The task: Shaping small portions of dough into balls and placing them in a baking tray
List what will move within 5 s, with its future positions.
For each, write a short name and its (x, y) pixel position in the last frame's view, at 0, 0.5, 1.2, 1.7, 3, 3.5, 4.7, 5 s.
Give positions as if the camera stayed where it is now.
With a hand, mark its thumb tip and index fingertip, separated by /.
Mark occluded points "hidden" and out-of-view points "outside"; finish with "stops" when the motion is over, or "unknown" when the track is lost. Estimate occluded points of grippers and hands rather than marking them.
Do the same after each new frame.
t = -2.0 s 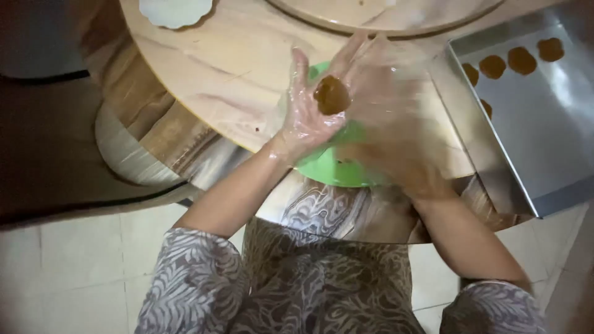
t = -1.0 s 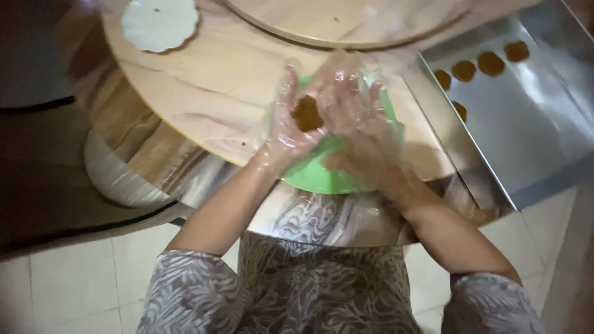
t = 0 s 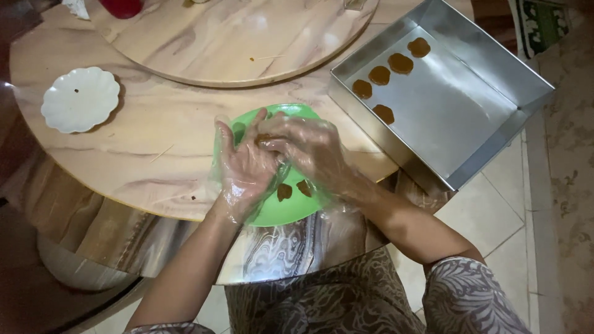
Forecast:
brown dough piece: (265, 141) (259, 149) (252, 159) (257, 158) (244, 162) (251, 163) (403, 94) (398, 93)
left hand: (213, 128)/(267, 106) (197, 124)/(244, 93) (185, 126)/(238, 90) (184, 131)/(237, 93) (172, 126)/(227, 86) (174, 130)/(216, 93) (163, 126)/(203, 96) (167, 120)/(207, 90)
right hand: (262, 142)/(260, 137) (250, 211)/(222, 170) (259, 161)/(244, 149) (224, 175)/(229, 156) (234, 183)/(220, 152) (243, 160)/(240, 144) (406, 79)/(395, 77) (404, 91)/(394, 86)

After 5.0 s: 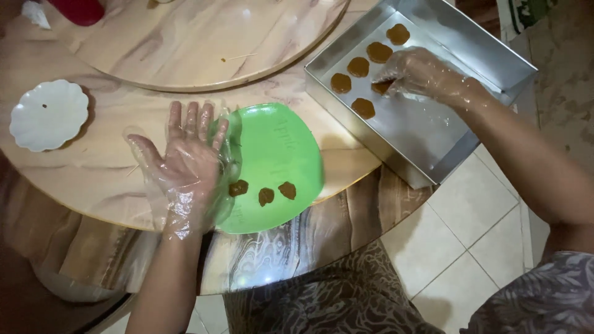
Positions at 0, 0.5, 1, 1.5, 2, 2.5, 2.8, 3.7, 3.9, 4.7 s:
brown dough piece: hidden hidden (226, 173) (226, 173) (226, 173) (226, 173) (226, 161) hidden hidden (245, 154)
left hand: (132, 137)/(177, 99) (130, 140)/(175, 101) (115, 134)/(158, 97) (107, 139)/(150, 96) (109, 155)/(144, 117) (112, 144)/(135, 114) (98, 131)/(142, 98) (183, 127)/(215, 125) (174, 130)/(222, 112) (195, 135)/(238, 115)
right hand: (387, 84)/(377, 79) (394, 40)/(384, 22) outside outside (289, 151)/(279, 148) (214, 202)/(193, 204) (227, 184)/(216, 180) (223, 152)/(216, 151) (239, 171)/(225, 164) (222, 169)/(216, 164)

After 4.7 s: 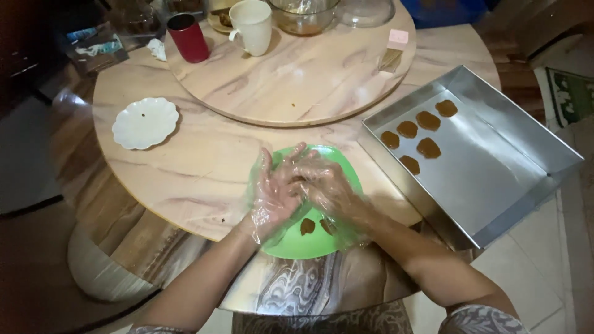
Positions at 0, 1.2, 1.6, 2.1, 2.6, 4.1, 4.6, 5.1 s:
brown dough piece: (297, 180) hidden (285, 198) (297, 185) (289, 198) (289, 189) (290, 197) (298, 195)
left hand: (263, 154)/(304, 144) (260, 151)/(304, 142) (249, 156)/(295, 146) (262, 159)/(303, 148) (244, 174)/(285, 150) (254, 158)/(304, 148) (246, 159)/(297, 147) (246, 162)/(288, 148)
right hand: (286, 183)/(282, 179) (284, 188)/(273, 182) (279, 191)/(270, 183) (296, 185)/(285, 183) (285, 194)/(282, 189) (288, 191)/(280, 183) (302, 196)/(284, 193) (321, 199)/(315, 187)

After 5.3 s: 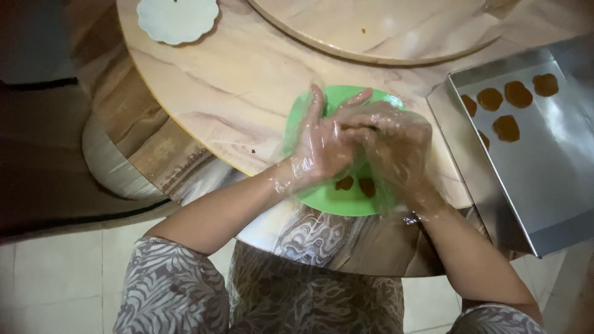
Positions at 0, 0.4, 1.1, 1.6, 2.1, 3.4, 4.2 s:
brown dough piece: (353, 127) (320, 126) (337, 136) (336, 136) hidden hidden (348, 129)
left hand: (309, 87)/(369, 89) (284, 71)/(347, 64) (304, 89)/(355, 82) (311, 89)/(357, 95) (303, 82)/(362, 83) (311, 77)/(376, 84) (313, 76)/(378, 88)
right hand: (337, 129)/(340, 121) (347, 132)/(337, 125) (329, 138)/(337, 126) (312, 138)/(327, 126) (329, 146)/(323, 127) (344, 141)/(326, 132) (327, 139)/(331, 109)

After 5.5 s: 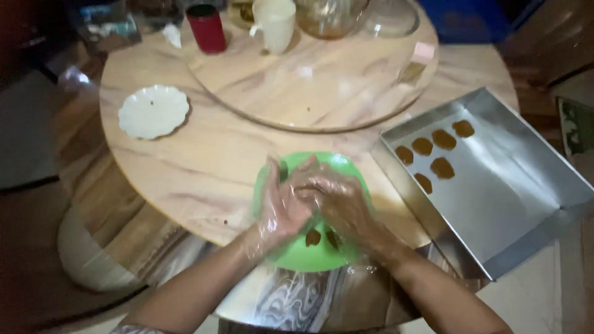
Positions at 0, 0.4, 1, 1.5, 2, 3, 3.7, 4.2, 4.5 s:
brown dough piece: (307, 190) (306, 192) (305, 195) (289, 185) (302, 190) (313, 196) (296, 194) (304, 189) (292, 187)
left hand: (268, 163)/(314, 158) (261, 153)/(315, 151) (268, 162)/(317, 161) (252, 157)/(300, 142) (262, 159)/(301, 147) (269, 162)/(316, 159) (264, 160)/(309, 153) (264, 160)/(320, 157) (266, 159)/(314, 156)
right hand: (303, 185)/(296, 194) (302, 191)/(296, 194) (296, 193)/(294, 188) (294, 187)/(294, 172) (286, 200)/(296, 189) (290, 208)/(292, 192) (289, 206)/(288, 181) (295, 192)/(303, 184) (299, 191)/(292, 184)

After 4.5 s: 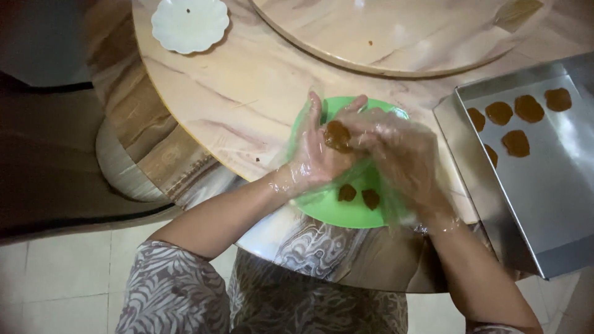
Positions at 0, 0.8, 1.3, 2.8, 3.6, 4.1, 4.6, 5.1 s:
brown dough piece: (337, 135) (348, 132) (339, 148) (337, 149) (350, 141) (355, 131) (336, 140) (355, 141)
left hand: (311, 98)/(366, 104) (319, 106)/(371, 121) (298, 98)/(353, 93) (308, 100)/(370, 92) (314, 93)/(378, 101) (321, 96)/(365, 127) (314, 95)/(366, 100) (325, 98)/(356, 124)
right hand: (350, 142)/(342, 133) (347, 132)/(345, 129) (332, 155)/(345, 130) (336, 146)/(343, 125) (338, 144)/(342, 138) (359, 130)/(369, 119) (361, 128)/(345, 118) (337, 146)/(346, 140)

